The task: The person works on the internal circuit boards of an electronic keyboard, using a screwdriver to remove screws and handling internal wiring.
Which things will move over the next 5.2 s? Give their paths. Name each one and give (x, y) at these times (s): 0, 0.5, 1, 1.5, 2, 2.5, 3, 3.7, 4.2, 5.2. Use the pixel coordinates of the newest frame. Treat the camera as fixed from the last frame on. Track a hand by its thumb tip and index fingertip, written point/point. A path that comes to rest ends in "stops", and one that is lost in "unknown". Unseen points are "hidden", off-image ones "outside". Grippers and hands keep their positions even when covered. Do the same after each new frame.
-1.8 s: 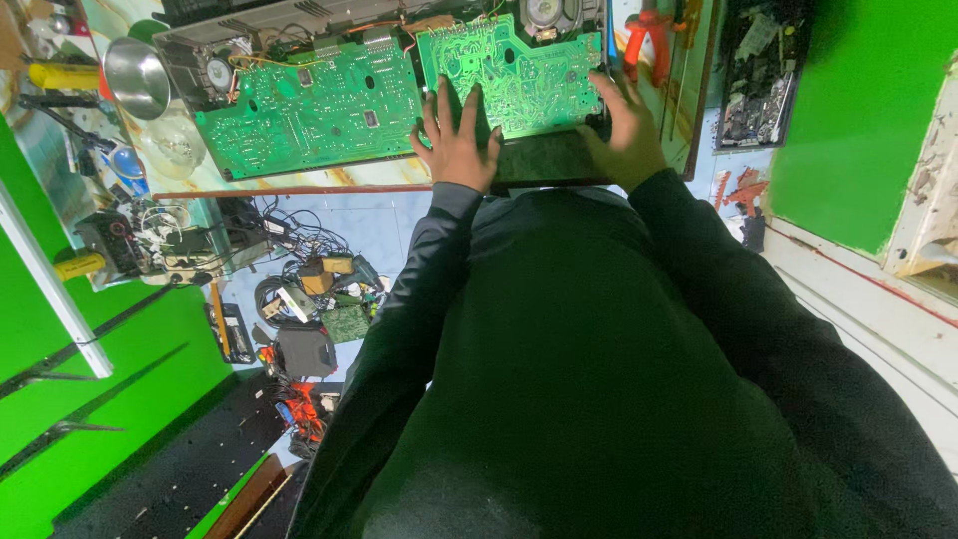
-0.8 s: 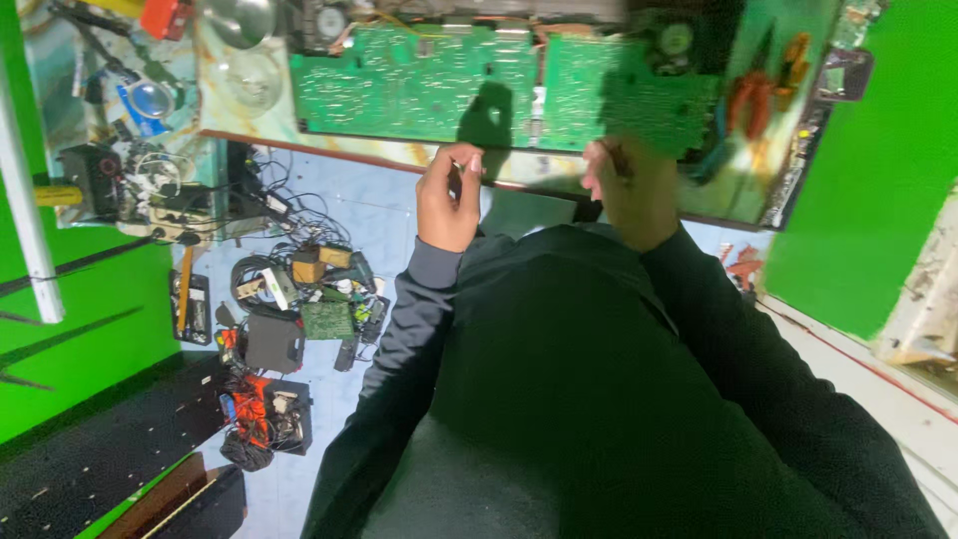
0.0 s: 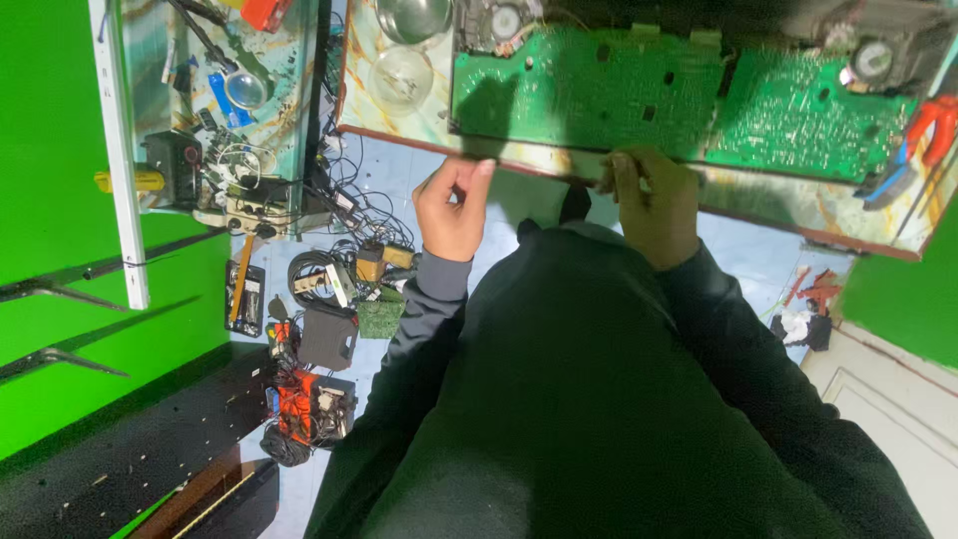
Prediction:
left hand: (488, 160)/(480, 174) (445, 115)/(436, 89) (462, 94)/(469, 38) (475, 106)/(489, 50) (475, 109)/(476, 47) (474, 109)/(474, 47) (479, 109)/(474, 48) (473, 112)/(471, 47) (476, 111)/(473, 47) (471, 102)/(469, 45)
right hand: (617, 154)/(608, 159) (534, 122)/(536, 102) (505, 113)/(512, 92) (495, 110)/(500, 77) (484, 123)/(487, 57) (513, 103)/(493, 60) (507, 85)/(495, 64) (510, 80)/(509, 69) (509, 82)/(514, 72) (514, 89)/(476, 58)

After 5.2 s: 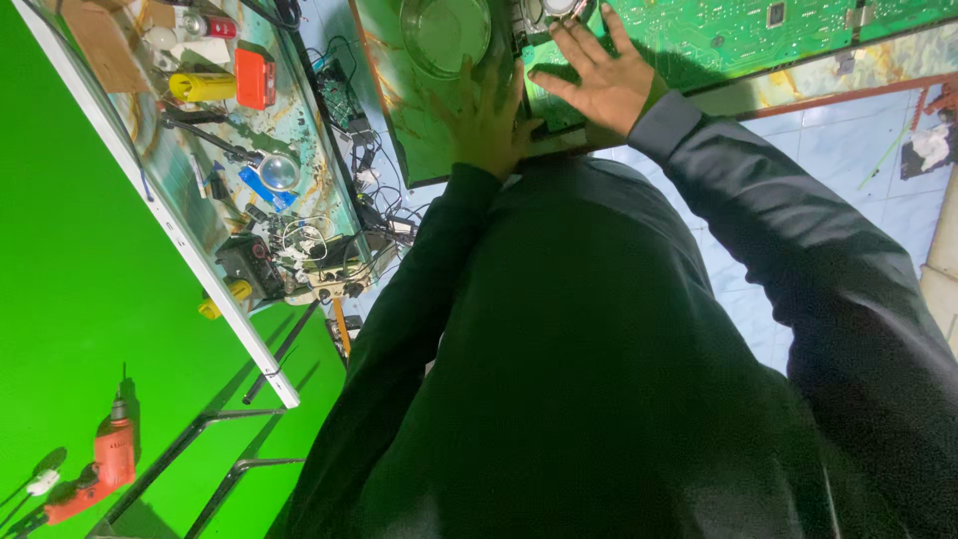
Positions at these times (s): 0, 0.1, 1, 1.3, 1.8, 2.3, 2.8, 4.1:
left hand: (539, 122)/(517, 63) (536, 121)/(516, 63) (538, 131)/(519, 68) (538, 126)/(522, 63) (535, 118)/(519, 59) (535, 113)/(515, 55) (537, 113)/(515, 56) (574, 108)/(558, 82)
right hand: (584, 87)/(531, 74) (579, 86)/(530, 71) (594, 81)/(539, 74) (598, 86)/(540, 75) (603, 80)/(546, 67) (593, 112)/(568, 71) (592, 111)/(576, 69) (608, 95)/(603, 47)

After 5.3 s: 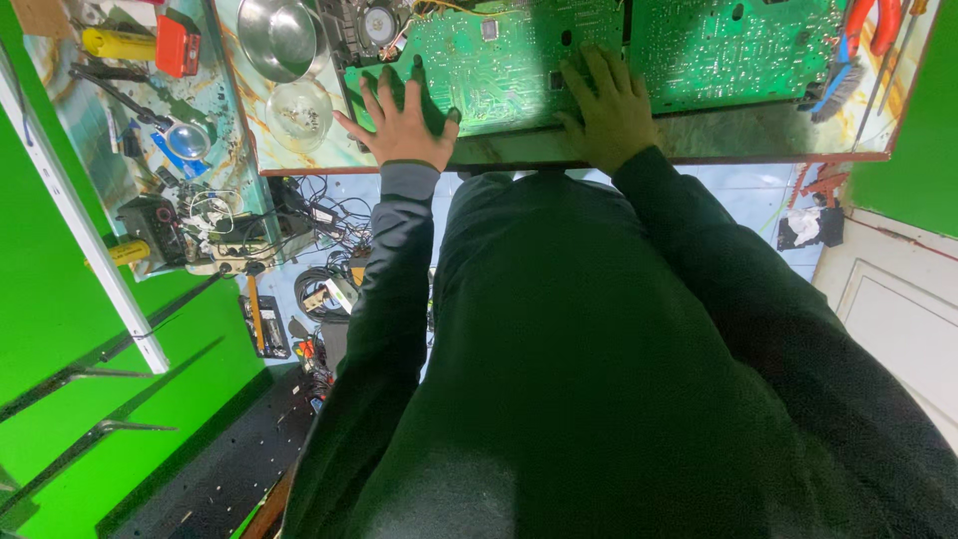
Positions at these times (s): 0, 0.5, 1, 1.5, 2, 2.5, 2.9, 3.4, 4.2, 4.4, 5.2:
left hand: (454, 119)/(414, 73) (457, 94)/(454, 85) (480, 102)/(483, 98) (516, 126)/(514, 126) (641, 135)/(647, 101) (643, 132)/(637, 96) (640, 112)/(633, 79) (638, 112)/(633, 57) (631, 98)/(628, 59) (623, 97)/(632, 54) (618, 115)/(619, 42)
right hand: (563, 118)/(567, 64) (576, 100)/(576, 90) (583, 84)/(578, 86) (578, 139)/(575, 119) (692, 147)/(689, 102) (757, 93)/(768, 57) (731, 104)/(736, 60) stops

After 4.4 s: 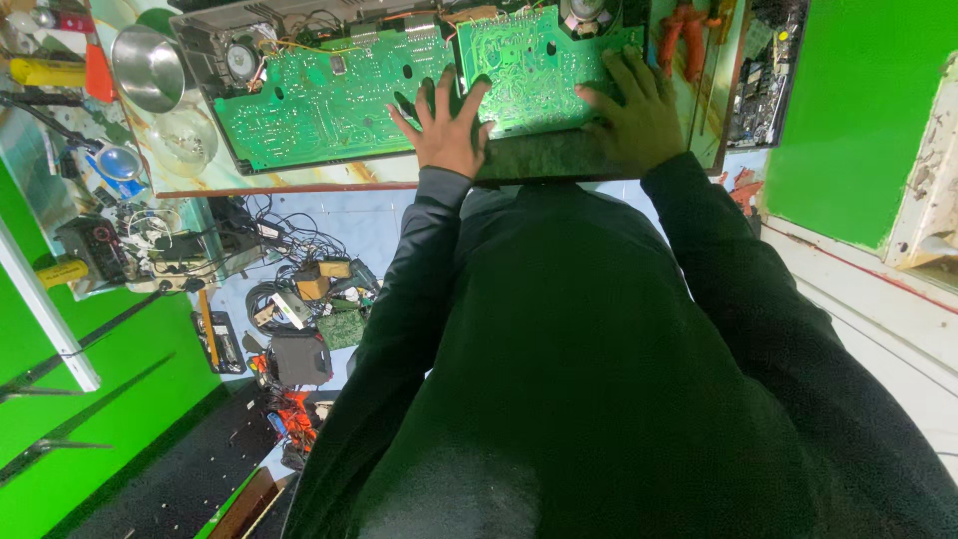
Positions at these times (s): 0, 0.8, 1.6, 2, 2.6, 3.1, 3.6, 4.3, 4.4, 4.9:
left hand: (487, 126)/(484, 88) (485, 142)/(467, 79) (513, 143)/(508, 104) (554, 145)/(552, 111) (575, 150)/(576, 103) (573, 140)/(577, 108) (554, 143)/(577, 106) (581, 138)/(577, 103) (576, 120)/(577, 107) (547, 132)/(543, 157)
right hand: (588, 128)/(581, 91) (589, 127)/(586, 92) (611, 128)/(616, 92) (625, 121)/(619, 94) (622, 120)/(617, 97) (623, 115)/(617, 100) (626, 115)/(618, 97) (635, 99)/(632, 92) (627, 93)/(625, 105) (658, 118)/(648, 121)

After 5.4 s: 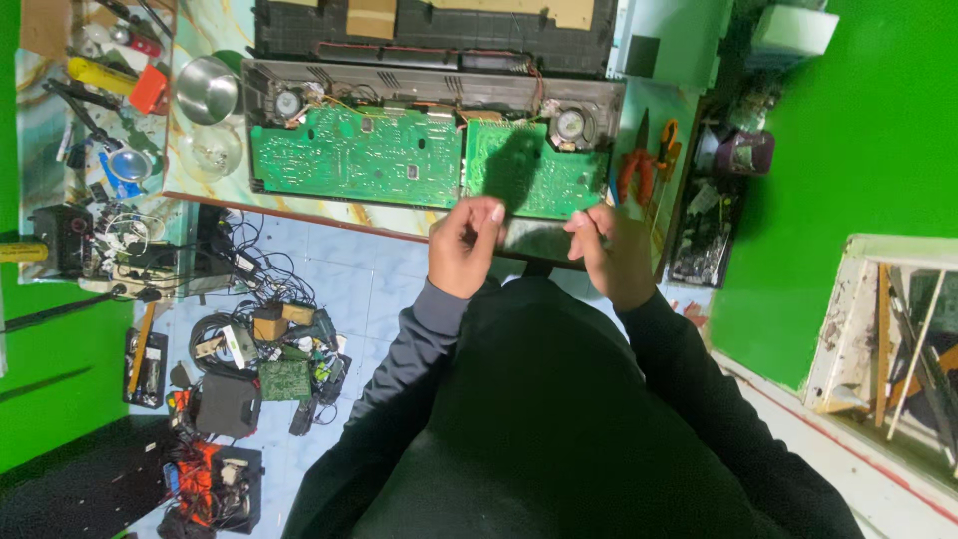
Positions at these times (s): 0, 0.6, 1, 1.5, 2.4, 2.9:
left hand: (497, 214)/(496, 215) (285, 270)/(282, 272) (166, 323)/(165, 316) (122, 293)/(117, 283) (85, 144)/(82, 145) (93, 115)/(97, 113)
right hand: (578, 215)/(570, 226) (361, 236)/(358, 228) (225, 269)/(231, 266) (211, 226)/(221, 227) (157, 137)/(162, 129) (145, 136)/(152, 132)

